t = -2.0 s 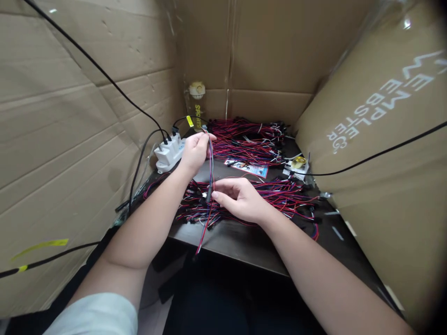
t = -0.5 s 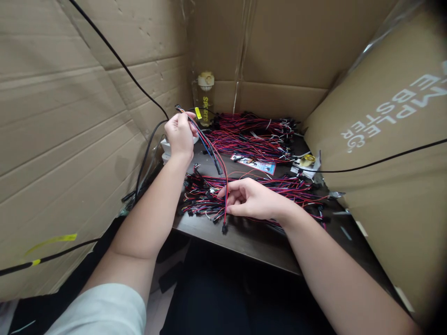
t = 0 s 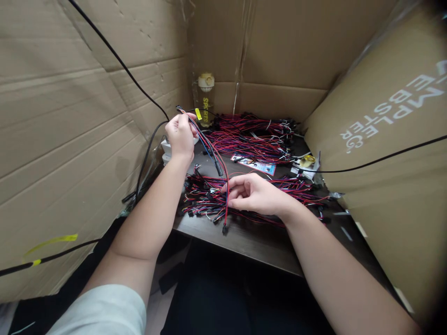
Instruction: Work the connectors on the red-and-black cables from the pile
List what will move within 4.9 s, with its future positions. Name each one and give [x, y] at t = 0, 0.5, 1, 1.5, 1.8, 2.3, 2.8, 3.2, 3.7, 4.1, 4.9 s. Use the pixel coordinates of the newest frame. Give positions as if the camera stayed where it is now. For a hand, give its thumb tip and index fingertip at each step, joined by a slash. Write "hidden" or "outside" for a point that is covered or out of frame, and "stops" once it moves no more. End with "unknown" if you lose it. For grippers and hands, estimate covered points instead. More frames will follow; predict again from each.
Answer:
red-and-black cable with connectors: [218, 158] [221, 170] [230, 187] [227, 197] [228, 200] [230, 202] [231, 200] [238, 202] [236, 206] stops
left hand: [185, 110]/[194, 118] [196, 112]/[204, 123] [221, 127]/[226, 138] [237, 144]/[236, 154] [242, 145]/[238, 155] [247, 145]/[238, 155] [236, 142]/[231, 153] [235, 150]/[229, 157] [243, 147]/[243, 156] [245, 150]/[246, 157] [240, 149]/[245, 149]
right hand: [228, 209]/[222, 196] [228, 192]/[228, 184] [228, 190]/[230, 182] [228, 184]/[230, 177] [228, 186]/[230, 180] [229, 188]/[230, 178] [229, 179]/[229, 167] [235, 176]/[235, 179] [237, 165]/[237, 172] [234, 171]/[239, 178] [231, 180]/[237, 185]

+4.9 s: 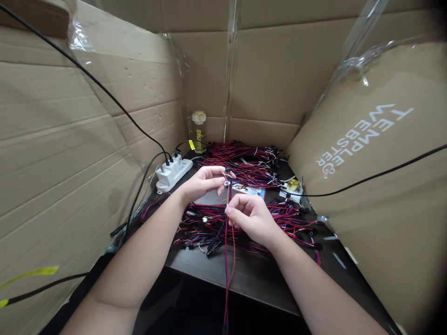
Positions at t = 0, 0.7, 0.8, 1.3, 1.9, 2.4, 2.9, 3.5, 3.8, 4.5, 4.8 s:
red-and-black cable with connectors: [229, 238] [226, 239] [226, 239] [229, 239] [236, 239] [212, 231] [210, 233] [215, 230] [216, 228] stops
left hand: [229, 180]/[234, 179] [229, 174]/[234, 186] [230, 177]/[233, 187] [240, 180]/[243, 190] [240, 179]/[236, 188] [229, 173]/[221, 188] [236, 182]/[231, 195] [254, 187]/[237, 194] [251, 197]/[238, 206] [247, 195]/[237, 204] [246, 197]/[238, 205]
right hand: [222, 210]/[228, 215] [219, 219]/[225, 221] [220, 215]/[226, 216] [233, 192]/[234, 201] [241, 190]/[242, 200] [239, 201]/[245, 210] [233, 208]/[238, 218] [245, 188]/[246, 200] [244, 200]/[245, 211] [243, 201]/[242, 212] [242, 199]/[240, 210]

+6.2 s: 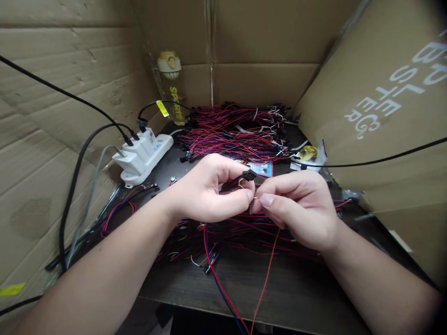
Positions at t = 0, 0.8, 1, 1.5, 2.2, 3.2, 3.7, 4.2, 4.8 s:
red-and-black cable with connectors: [207, 247] [209, 247] [195, 254] [193, 261] [181, 262] [195, 269] [198, 266] [198, 263] [206, 257]
left hand: [249, 201]/[249, 210] [253, 191]/[243, 198] [251, 184]/[236, 189] [243, 179]/[228, 185] [248, 202]/[231, 202] [241, 203]/[228, 202] [246, 204]/[235, 207] [245, 202]/[237, 205] [241, 186]/[239, 195]
right hand: [254, 198]/[255, 216] [249, 196]/[265, 217] [272, 187]/[245, 187] [268, 218]/[247, 188] [255, 223]/[247, 201] [250, 220]/[252, 218] [249, 208]/[254, 216] [249, 201]/[253, 212] [245, 200]/[258, 208]

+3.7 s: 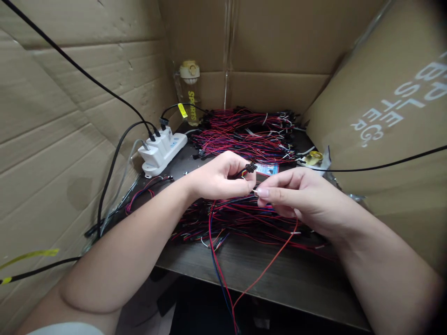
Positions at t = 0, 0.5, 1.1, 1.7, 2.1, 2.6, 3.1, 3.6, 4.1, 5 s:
red-and-black cable with connectors: [211, 237] [210, 236] [218, 232] [219, 231] [222, 230] [225, 228] [228, 222] [225, 231] [232, 239] [285, 171]
left hand: [253, 192]/[243, 194] [253, 190]/[246, 193] [250, 177]/[248, 184] [254, 175]/[247, 179] [254, 175]/[248, 179] [252, 170]/[247, 176] [252, 166]/[247, 173] [257, 173]/[249, 179] [274, 195]/[266, 204] [264, 225]/[253, 209]
right hand: [256, 194]/[260, 203] [256, 190]/[258, 201] [253, 188]/[263, 198] [260, 177]/[264, 196] [258, 180]/[265, 195] [254, 178]/[256, 198] [262, 175]/[251, 179] [263, 171]/[251, 172] [269, 166]/[267, 164] [339, 143]/[349, 143]

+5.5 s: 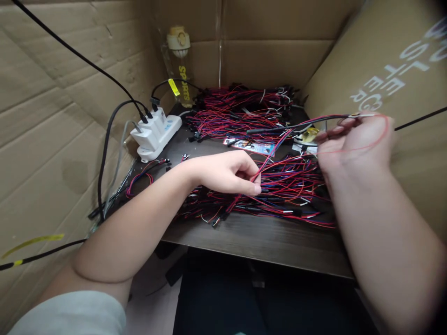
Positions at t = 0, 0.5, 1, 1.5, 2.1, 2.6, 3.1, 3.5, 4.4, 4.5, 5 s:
red-and-black cable with connectors: [285, 137] [253, 126] [244, 130] [247, 134] [243, 136] [239, 133] [243, 131] hidden hidden hidden hidden
red-and-black cable with connectors: hidden hidden hidden hidden hidden hidden [251, 165] [250, 157] [230, 147] [236, 172] [237, 210]
left hand: [262, 199]/[249, 200] [205, 124]/[200, 135] [193, 131]/[199, 128] [203, 132]/[200, 130] [192, 135]/[194, 131] [196, 136]/[196, 127] [205, 127]/[207, 122] [228, 129]/[226, 152] [156, 79]/[158, 108] [170, 83]/[167, 114] [241, 153]/[227, 164]

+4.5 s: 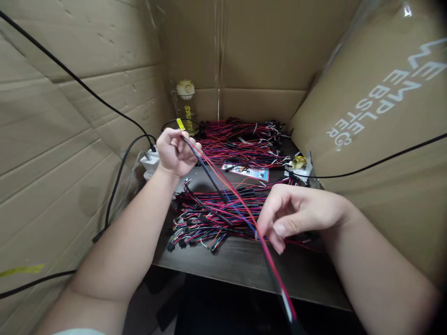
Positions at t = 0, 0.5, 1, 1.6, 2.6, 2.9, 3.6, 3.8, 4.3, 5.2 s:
red-and-black cable with connectors: [234, 197] [235, 234] [230, 232] [225, 230] [213, 202] [207, 201] [202, 197] [204, 193] [209, 183] [227, 178]
left hand: [180, 125]/[176, 149] [237, 181]/[225, 191] [240, 174]/[226, 183] [247, 173]/[240, 173] [209, 133]/[209, 139] [205, 132]/[206, 138] [203, 128]/[203, 138] [197, 124]/[197, 141] [197, 128]/[198, 136] [239, 213]/[218, 209]
right hand: [279, 234]/[260, 240] [227, 193]/[237, 201] [225, 196]/[245, 202] [226, 194]/[244, 199] [232, 254]/[259, 247] [208, 281]/[237, 260] [199, 268]/[217, 270] [200, 257]/[220, 263] [202, 232]/[222, 239] [224, 189]/[232, 206]

